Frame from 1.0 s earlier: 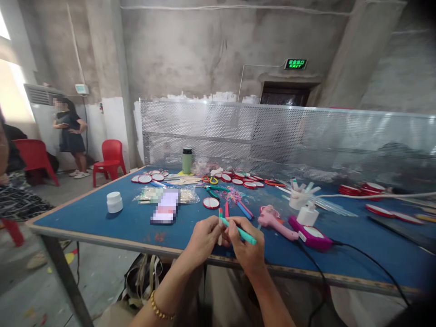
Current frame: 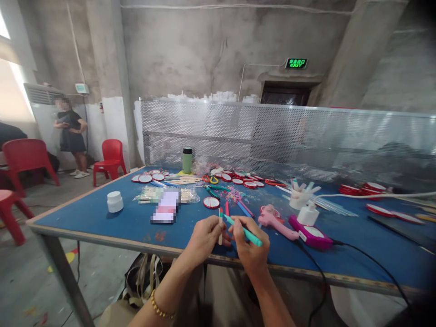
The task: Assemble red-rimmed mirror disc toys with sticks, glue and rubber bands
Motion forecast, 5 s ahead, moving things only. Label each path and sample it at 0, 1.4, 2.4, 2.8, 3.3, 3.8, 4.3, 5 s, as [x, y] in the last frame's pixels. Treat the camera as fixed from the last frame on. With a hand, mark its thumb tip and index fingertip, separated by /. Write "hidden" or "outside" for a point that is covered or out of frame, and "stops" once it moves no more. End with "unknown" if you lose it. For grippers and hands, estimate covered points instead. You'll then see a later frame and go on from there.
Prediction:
teal marker pen: [244, 232] [284, 206] [245, 211] [243, 215] stops
pink marker pen: [247, 209] [247, 209] [247, 209] [247, 209] [247, 209] [247, 209] [254, 212] [264, 216]
right hand: [236, 221]/[230, 222] [256, 200]/[253, 194] [241, 213]/[244, 214] [250, 202]/[254, 209] [255, 201]/[257, 207] [252, 201]/[253, 208] [243, 202]/[245, 201] [254, 206]/[246, 203]

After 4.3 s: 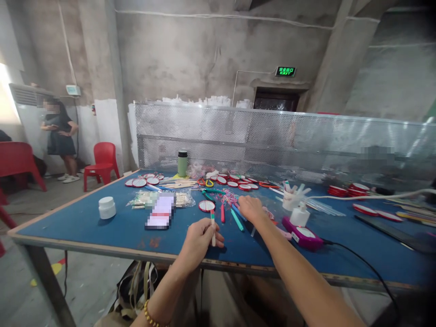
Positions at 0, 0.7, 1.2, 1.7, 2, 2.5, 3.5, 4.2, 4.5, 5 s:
pink marker pen: [247, 213] [258, 218] [270, 211] [237, 224] [269, 219] [236, 229] [233, 233] stops
left hand: [218, 223]/[219, 232] [218, 222]/[219, 231] [219, 222]/[218, 231] [215, 218]/[214, 224] [219, 222]/[218, 226] [220, 224]/[220, 227] [221, 224]/[217, 232] stops
right hand: [237, 204]/[240, 203] [248, 209]/[241, 206] [260, 209]/[261, 205] [231, 217]/[225, 214] [256, 208]/[251, 210] [226, 221]/[222, 219] [221, 225]/[216, 222] stops

